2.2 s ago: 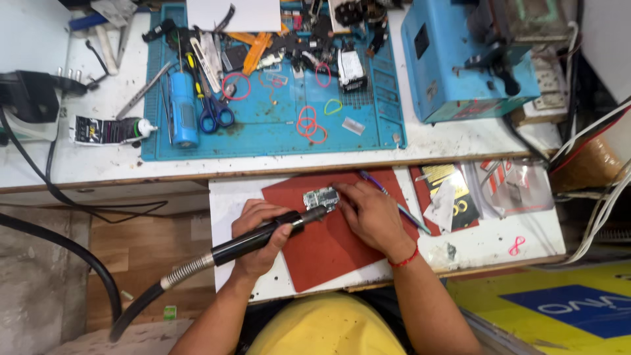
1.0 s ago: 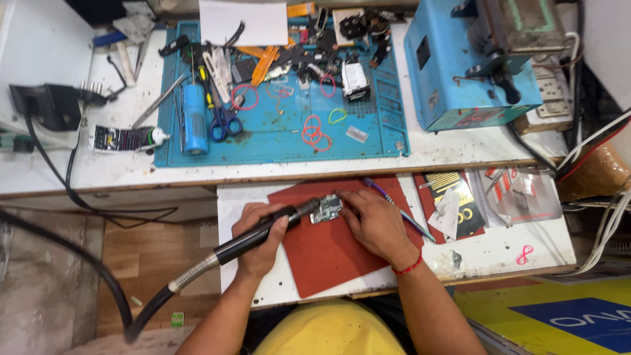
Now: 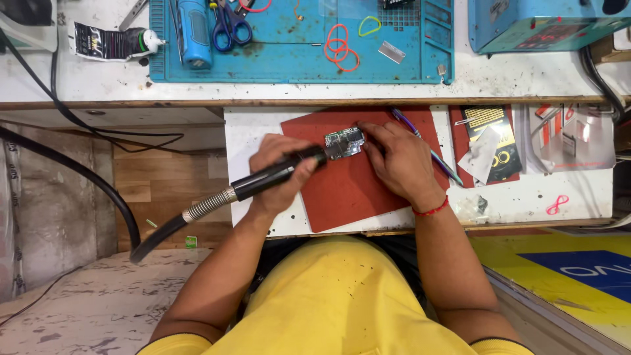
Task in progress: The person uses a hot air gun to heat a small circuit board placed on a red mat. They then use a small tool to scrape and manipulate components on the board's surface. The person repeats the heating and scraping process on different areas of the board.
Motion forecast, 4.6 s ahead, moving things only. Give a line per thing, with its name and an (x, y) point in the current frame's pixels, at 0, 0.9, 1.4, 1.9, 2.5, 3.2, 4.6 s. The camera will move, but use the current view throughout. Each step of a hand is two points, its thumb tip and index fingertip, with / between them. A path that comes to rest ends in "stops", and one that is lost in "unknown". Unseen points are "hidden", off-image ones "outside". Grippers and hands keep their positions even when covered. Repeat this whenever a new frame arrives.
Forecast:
black hot air gun: (278, 174) (283, 171) (277, 187) (150, 146) outside (35, 34) (35, 34)
purple toothbrush: (430, 150) (430, 150) (430, 150) (430, 150) (430, 150) (393, 151) (368, 170)
small green circuit board: (344, 142) (345, 142) (326, 146) (331, 147) (331, 147) (346, 144) (352, 151)
left hand: (314, 160)/(307, 143) (317, 162)/(311, 144) (329, 171)/(317, 151) (153, 158)/(160, 139) (11, 61)/(46, 51) (345, 169)/(333, 135) (345, 175)/(332, 148)
right hand: (365, 143)/(359, 124) (363, 144)/(361, 125) (331, 179)/(323, 147) (350, 149)/(379, 112) (389, 123)/(399, 108) (399, 176)/(398, 148) (388, 189)/(371, 154)

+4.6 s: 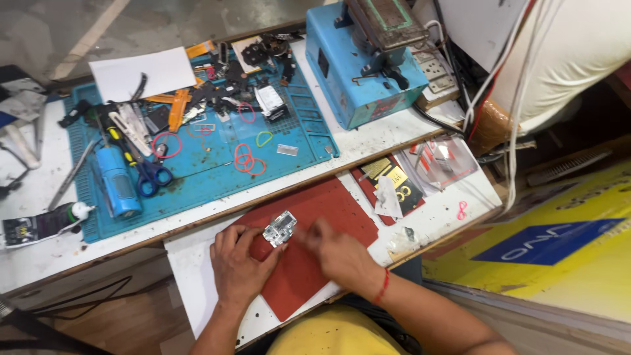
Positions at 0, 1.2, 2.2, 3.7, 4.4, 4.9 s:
purple toothbrush: (301, 237) (287, 238) (291, 227) (284, 236) (289, 226) (286, 223)
left hand: (283, 249)/(263, 232) (281, 250)/(260, 236) (281, 252)/(260, 237) (277, 244)/(256, 230) stops
right hand: (323, 246)/(298, 223) (313, 250)/(288, 231) (317, 251)/(291, 234) (322, 250)/(290, 233) (323, 242)/(292, 223) (314, 241)/(287, 225)

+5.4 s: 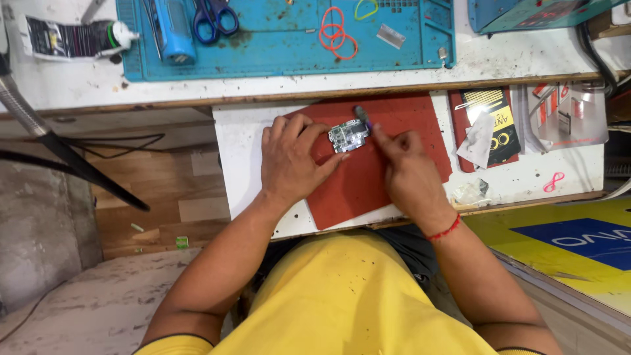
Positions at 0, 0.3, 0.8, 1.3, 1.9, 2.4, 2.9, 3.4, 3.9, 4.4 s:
purple toothbrush: (370, 125) (354, 148) (350, 152) (351, 153) (360, 147) (352, 157) (351, 153) (360, 147) (357, 149) (357, 136)
right hand: (391, 159)/(373, 132) (386, 167)/(364, 140) (386, 176)/(363, 147) (383, 183)/(357, 150) (391, 176)/(367, 143) (385, 185)/(361, 152) (382, 173)/(357, 147) (382, 183)/(356, 153) (386, 183)/(362, 154) (390, 174)/(366, 144)

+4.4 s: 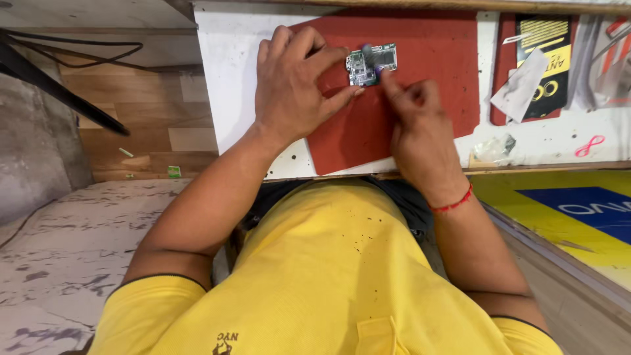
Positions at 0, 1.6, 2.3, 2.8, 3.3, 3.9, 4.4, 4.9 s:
purple toothbrush: (378, 69) (402, 57) (384, 68) (384, 74) (384, 70) (388, 92) (374, 94) (392, 75)
small green circuit board: (371, 64) (366, 69) (367, 77) (367, 77) (367, 77) (372, 82) (378, 70) (377, 71)
left hand: (357, 101)/(344, 63) (354, 99)/(343, 61) outside/(578, 346) unknown
right hand: (409, 121)/(387, 80) (409, 114)/(389, 72) (407, 106)/(389, 74) (417, 126)/(398, 97) (409, 114)/(391, 77) (416, 136)/(398, 92) (416, 126)/(392, 88) (411, 125)/(388, 84)

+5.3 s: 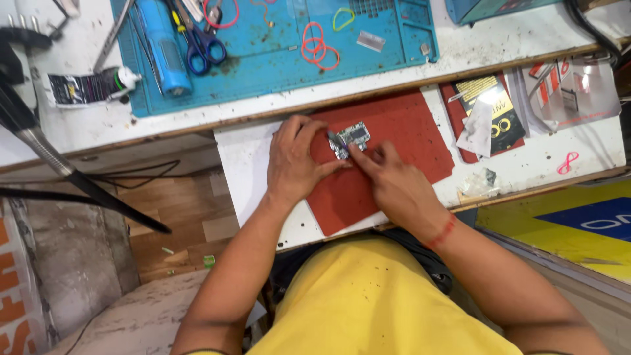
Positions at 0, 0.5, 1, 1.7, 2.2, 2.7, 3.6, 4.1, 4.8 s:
purple toothbrush: (347, 146) (365, 154) (360, 149) (354, 150) (354, 133) (349, 150) (357, 162) (358, 157) (351, 168)
small green circuit board: (349, 139) (348, 140) (348, 146) (350, 151) (346, 150) (346, 150) (346, 154) (342, 149) (342, 149)
left hand: (347, 168)/(327, 131) (344, 163)/(329, 139) (337, 169)/(329, 142) (340, 173)/(330, 134) (340, 172)/(329, 136) (340, 171)/(329, 135) (344, 172)/(323, 145) (342, 195)/(324, 171) (297, 270)/(296, 264)
right hand: (383, 173)/(355, 146) (399, 186)/(372, 151) (398, 165)/(369, 145) (394, 153)/(356, 146) (392, 148)/(355, 137) (384, 159)/(353, 144) (396, 183)/(367, 157) (393, 178)/(368, 154) (390, 187)/(359, 160)

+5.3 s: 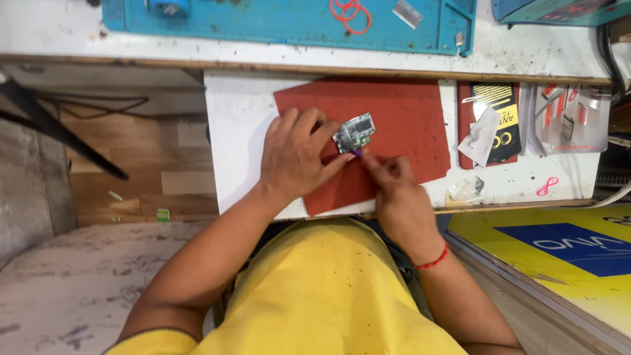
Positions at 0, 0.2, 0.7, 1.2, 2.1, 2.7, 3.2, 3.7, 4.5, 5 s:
purple toothbrush: (357, 152) (363, 158) (371, 135) (367, 144) (356, 142) (375, 148) (370, 123) (382, 135) (358, 148) (350, 149)
right hand: (384, 184)/(367, 150) (386, 189)/(370, 152) (401, 176)/(379, 141) (389, 180)/(372, 142) (385, 173)/(365, 139) (398, 180)/(384, 143) (395, 167)/(379, 131) (400, 175)/(384, 141) (390, 181)/(369, 147) (382, 179)/(362, 146)

